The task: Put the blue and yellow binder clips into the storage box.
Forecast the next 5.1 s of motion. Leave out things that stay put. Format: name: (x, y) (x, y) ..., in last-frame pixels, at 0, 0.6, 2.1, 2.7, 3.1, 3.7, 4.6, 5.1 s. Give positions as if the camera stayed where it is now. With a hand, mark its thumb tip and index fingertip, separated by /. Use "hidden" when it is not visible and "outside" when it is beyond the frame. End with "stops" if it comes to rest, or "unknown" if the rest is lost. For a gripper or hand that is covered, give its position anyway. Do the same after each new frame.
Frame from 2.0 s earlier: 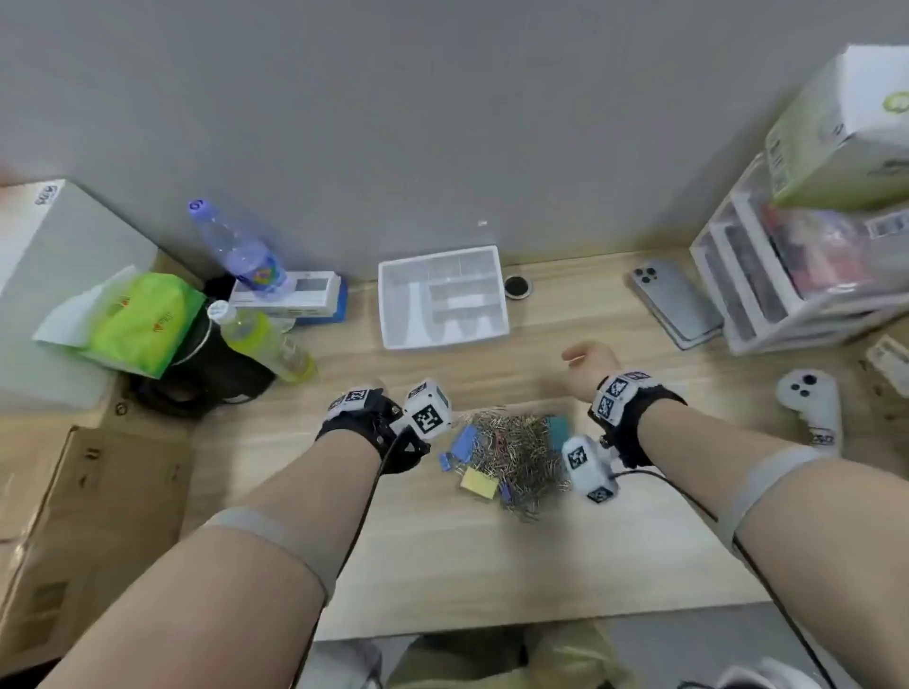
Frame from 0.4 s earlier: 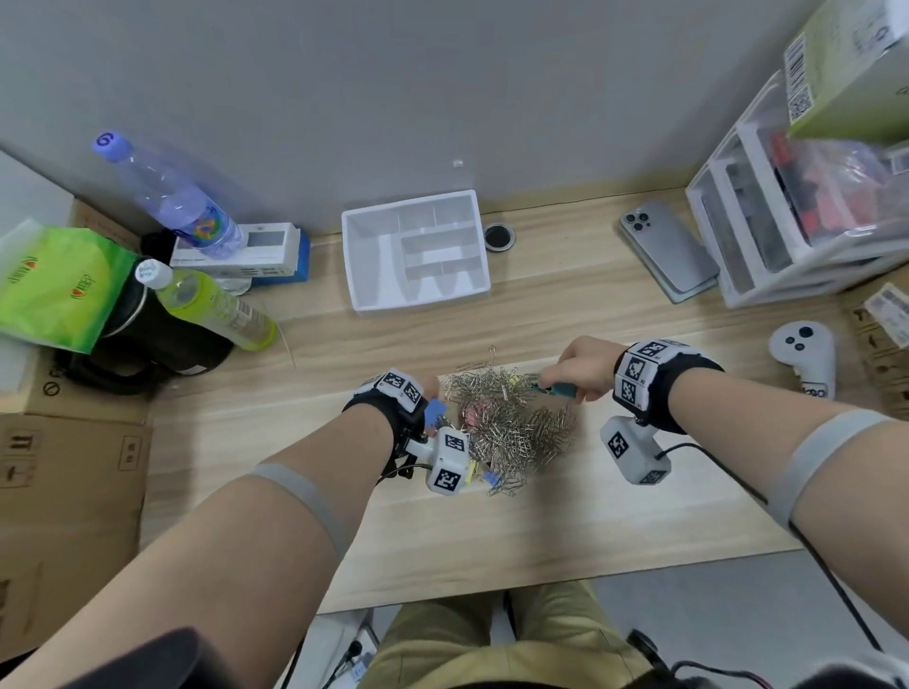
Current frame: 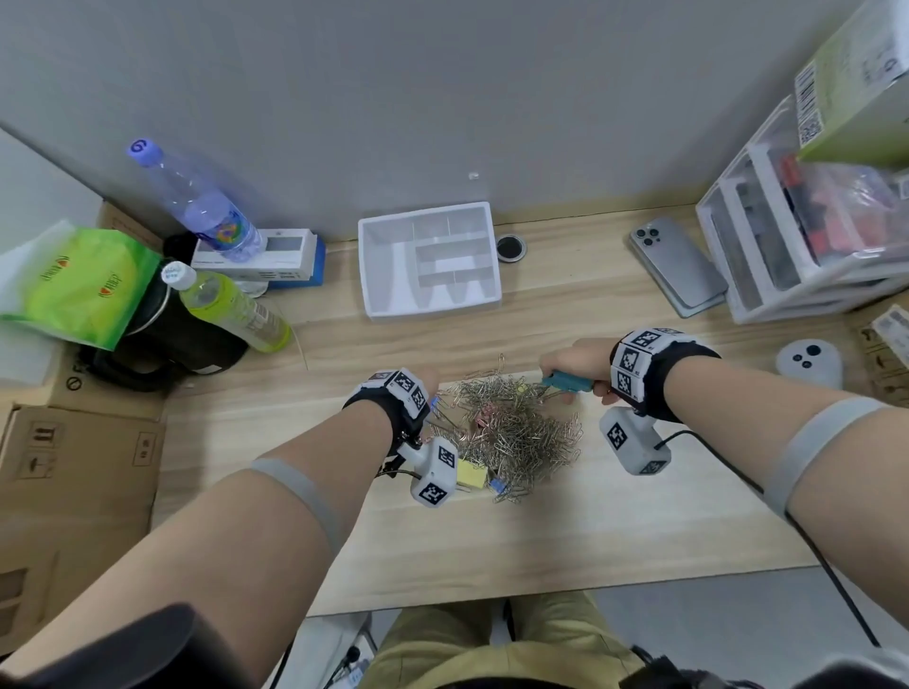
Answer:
large teal binder clip: (570, 382) (515, 384) (402, 446) (404, 447) (411, 432) (429, 420) (441, 340) (437, 265)
large blue binder clip: hidden (438, 391) (379, 461) (380, 461) (386, 443) (403, 432) (412, 355) (410, 280)
large yellow binder clip: (472, 475) (472, 475) (448, 481) (455, 472) (468, 468) (524, 444) (479, 331) (463, 216)
right hand: (552, 373)/(570, 389) (489, 377)/(496, 390) (470, 504)/(472, 466) (484, 472)/(460, 445) (470, 460)/(465, 447) (514, 427)/(513, 419) (464, 304)/(473, 311) (471, 219)/(465, 220)

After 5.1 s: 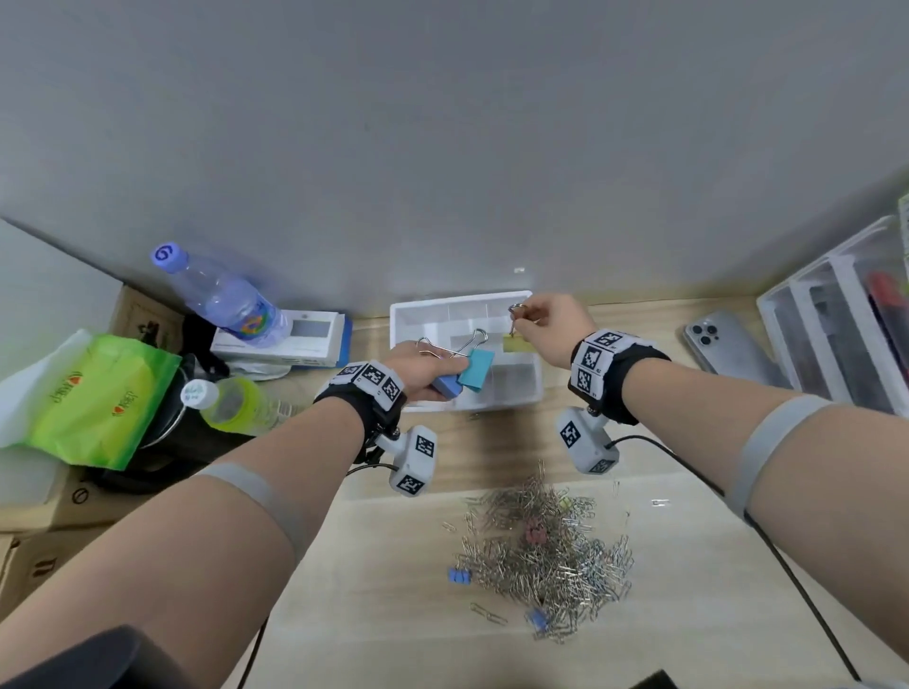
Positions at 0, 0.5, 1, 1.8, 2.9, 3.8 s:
large teal binder clip: (477, 369) (483, 360) (481, 358) (506, 324) (507, 341) (504, 344)
large blue binder clip: (447, 385) (454, 373) (450, 373) (445, 353) (472, 352) (473, 347)
left hand: (469, 363)/(456, 366) (475, 353)/(466, 354) (472, 356)/(462, 352) (456, 337)/(452, 331) (466, 333)/(482, 330) (466, 326)/(476, 325)
right hand: (517, 323)/(511, 324) (518, 337)/(507, 334) (510, 316)/(500, 298) (513, 282)/(517, 279) (511, 307)/(511, 309) (504, 311)/(504, 313)

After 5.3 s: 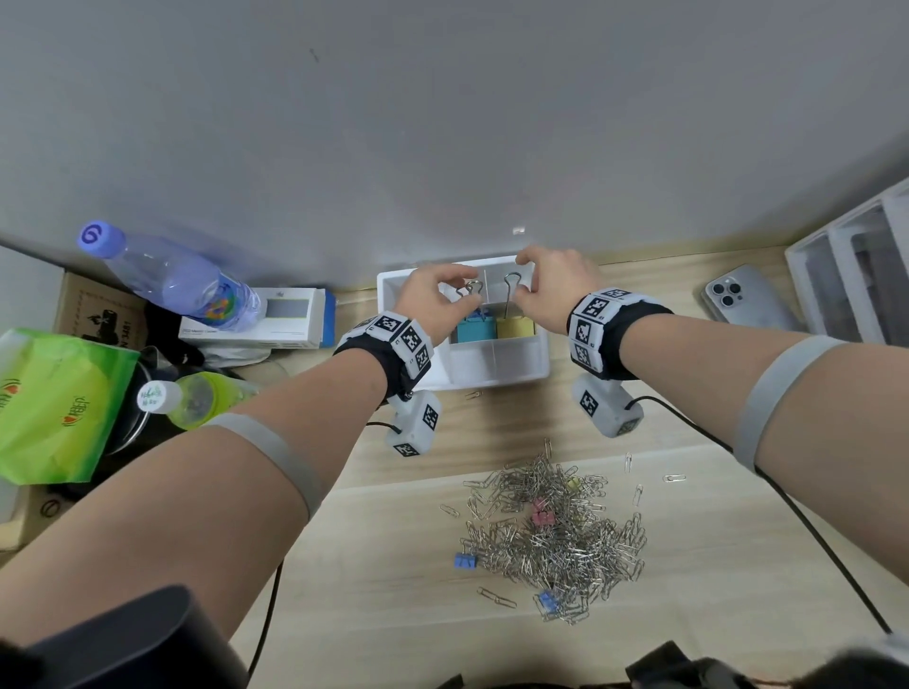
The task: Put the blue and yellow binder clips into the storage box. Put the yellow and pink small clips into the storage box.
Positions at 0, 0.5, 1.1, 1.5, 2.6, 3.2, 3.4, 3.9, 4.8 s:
small yellow binder clip: hidden hidden hidden hidden hidden hidden hidden (510, 509) (528, 514)
left hand: (481, 292)/(480, 273) (483, 291)/(480, 274) (453, 410)/(454, 412) (497, 484)/(495, 487) (544, 502)/(547, 510) (546, 507)/(542, 511) (536, 504)/(531, 503) (504, 497)/(520, 517) (525, 511)/(525, 501)
right hand: (521, 282)/(514, 263) (540, 294)/(524, 284) (578, 487)/(566, 476) (564, 492)/(560, 483) (542, 522)/(542, 493) (561, 512)/(558, 504) (567, 516)/(566, 514) (593, 530)/(591, 512) (546, 482)/(559, 520)

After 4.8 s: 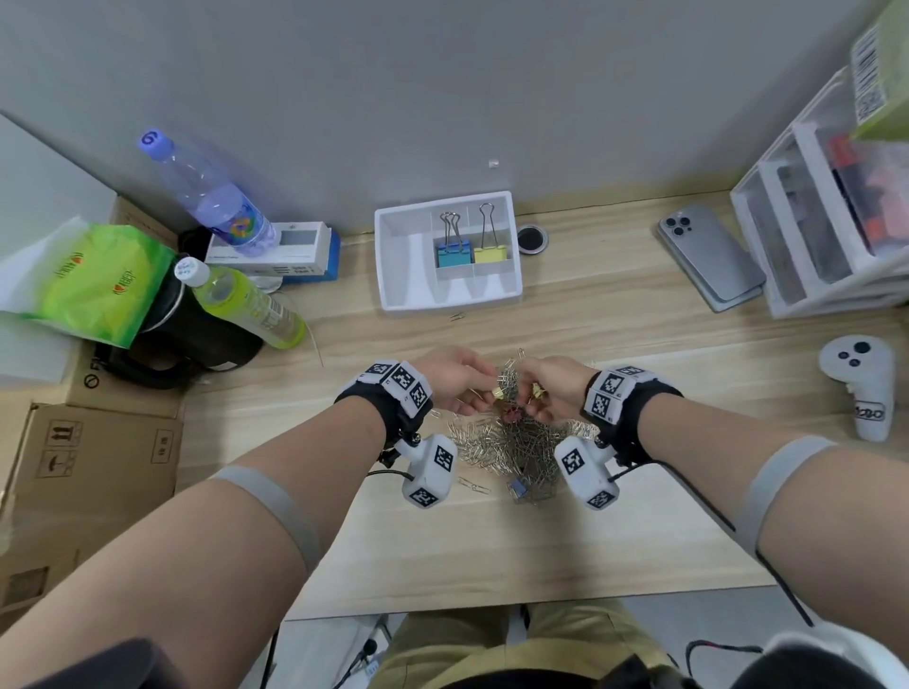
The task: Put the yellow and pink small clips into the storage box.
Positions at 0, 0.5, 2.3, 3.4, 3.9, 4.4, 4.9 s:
small yellow binder clip: (497, 392) hidden (446, 294) stops
small yellow binder clip: (537, 389) hidden (462, 285) stops
small pink binder clip: (511, 415) (511, 415) (511, 408) hidden hidden hidden (552, 420)
left hand: (493, 387)/(495, 381) (447, 334)/(443, 335) (453, 449)/(443, 447) (449, 451)/(450, 452) (474, 477)/(468, 476) (517, 512)/(501, 479) (531, 494)/(512, 484)
right hand: (513, 368)/(523, 395) (483, 330)/(480, 329) (524, 412)/(522, 411) (515, 410)/(509, 408) (520, 389)/(531, 402) (551, 419)/(547, 431) (557, 411)/(537, 416)

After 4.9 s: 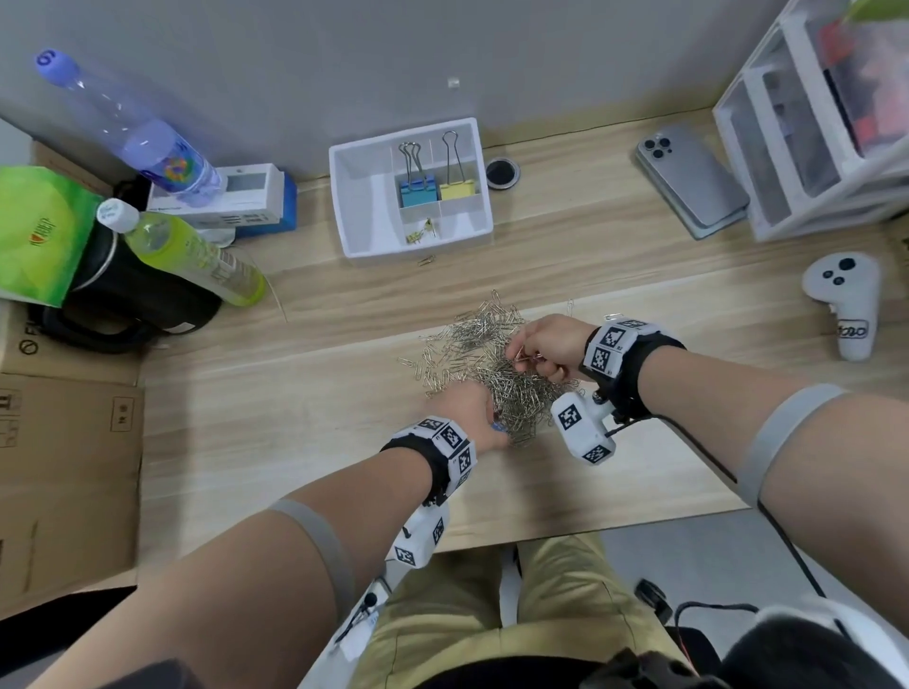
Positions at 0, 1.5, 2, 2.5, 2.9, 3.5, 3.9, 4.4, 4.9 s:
small pink binder clip: (528, 361) (500, 376) (495, 374) hidden hidden hidden hidden hidden hidden
left hand: (508, 436)/(489, 428) (467, 413)/(454, 408) (438, 423)/(441, 415) (424, 385)/(422, 375) (396, 288)/(387, 279) (368, 152)/(361, 149) (395, 131)/(387, 139) (395, 149)/(392, 143) (398, 143)/(399, 149)
right hand: (532, 351)/(512, 357) (498, 402)/(486, 395) (479, 395)/(478, 396) (494, 313)/(492, 322) (463, 232)/(463, 226) (452, 212)/(449, 213) (459, 217)/(451, 219) (463, 215)/(448, 219) (473, 211)/(458, 199)

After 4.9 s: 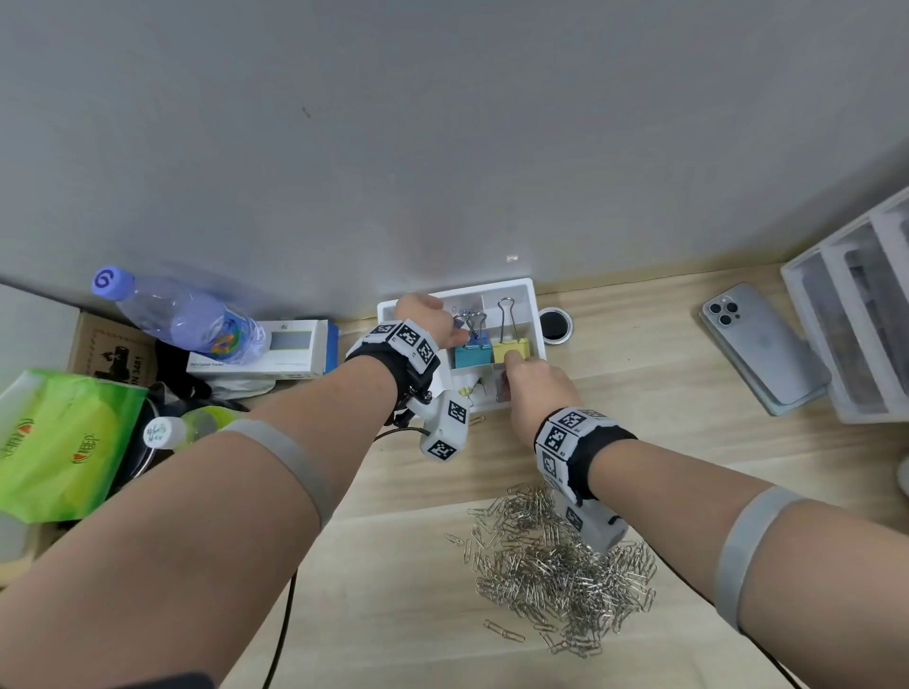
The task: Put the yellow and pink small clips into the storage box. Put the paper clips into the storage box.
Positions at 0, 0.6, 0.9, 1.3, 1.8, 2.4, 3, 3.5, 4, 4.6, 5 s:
pile of silver paper clips: (558, 571) (558, 571) (558, 571) (558, 571) (558, 571) (560, 572) (578, 581) (573, 593) (557, 586) (539, 598) (552, 586)
left hand: (451, 306)/(449, 304) (425, 355)/(420, 350) (410, 400)/(414, 401) (431, 485)/(435, 483) (497, 554)/(504, 540) (536, 573)/(542, 494) (553, 522)/(534, 456) (564, 547)/(567, 531) (539, 568)/(539, 498) (479, 657)/(454, 558) (547, 632)/(514, 561)
right hand: (532, 389)/(514, 371) (535, 407)/(513, 394) (522, 439)/(506, 430) (493, 486)/(468, 438) (543, 542)/(508, 529) (592, 558)/(567, 494) (645, 519)/(672, 480) (601, 561)/(577, 528) (561, 559)/(539, 497) (525, 591)/(522, 518) (545, 582)/(543, 528)

